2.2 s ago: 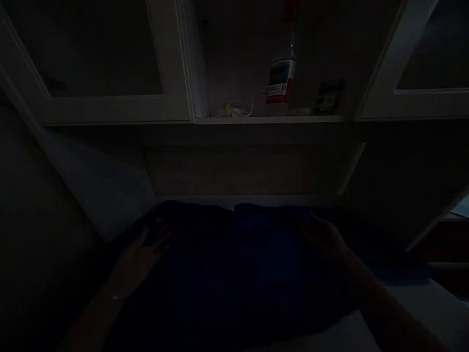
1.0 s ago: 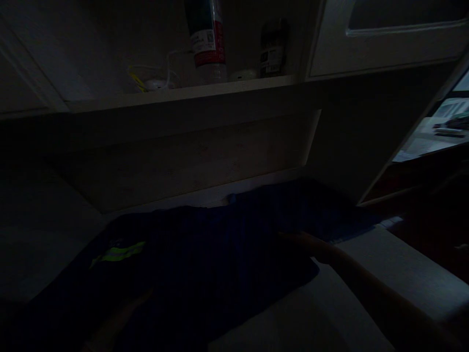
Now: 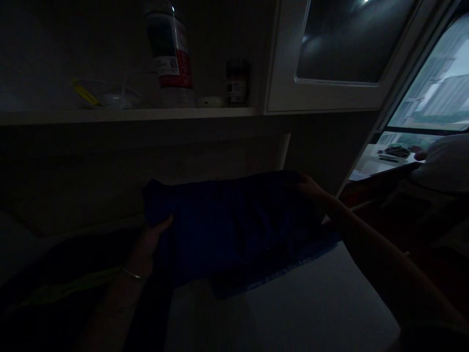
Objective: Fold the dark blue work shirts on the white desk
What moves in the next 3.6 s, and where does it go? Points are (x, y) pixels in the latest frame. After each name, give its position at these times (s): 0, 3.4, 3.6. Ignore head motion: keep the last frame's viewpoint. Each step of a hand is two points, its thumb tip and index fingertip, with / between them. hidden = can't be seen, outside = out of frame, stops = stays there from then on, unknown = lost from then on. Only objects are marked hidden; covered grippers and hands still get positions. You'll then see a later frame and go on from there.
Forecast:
dark blue work shirt: (231, 223) (272, 238) (272, 238)
dark blue work shirt with wide reflective stripes: (70, 293) (176, 320) (192, 311)
left hand: (183, 214)/(181, 214) (64, 309)/(69, 296) (53, 332)/(72, 308)
right hand: (285, 185)/(286, 179) (265, 235)/(263, 227) unknown

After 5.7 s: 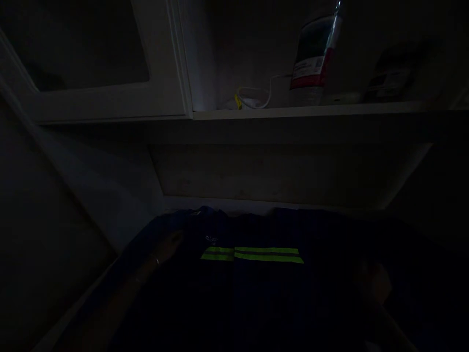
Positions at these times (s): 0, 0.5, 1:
dark blue work shirt with wide reflective stripes: (245, 291) (248, 293) (244, 303)
left hand: (183, 237)/(185, 232) (192, 262)/(196, 253) (193, 257)/(192, 244)
right hand: (359, 256)/(357, 260) (338, 252)/(337, 254) (284, 237)/(287, 227)

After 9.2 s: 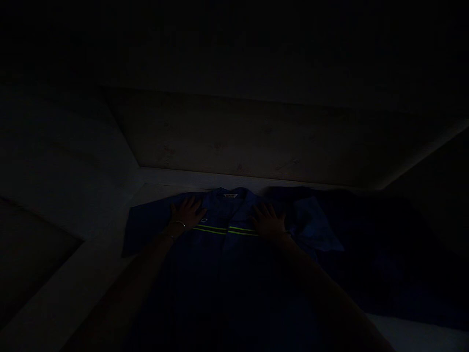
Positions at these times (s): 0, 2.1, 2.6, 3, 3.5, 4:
blue short-sleeved work shirt with thin stripes: (231, 274) (236, 292) (234, 292) (233, 292) (245, 303) (238, 303)
left hand: (205, 210)/(202, 202) (166, 226)/(168, 214) unknown
right hand: (252, 218)/(254, 207) (309, 233)/(300, 222) unknown

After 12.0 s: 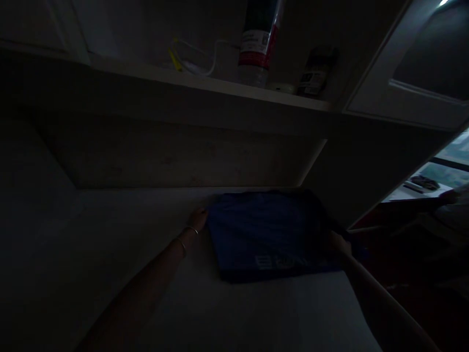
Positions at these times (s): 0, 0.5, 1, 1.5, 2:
blue short-sleeved work shirt with thin stripes: (267, 235) (224, 270) (149, 332) (152, 319) (94, 340)

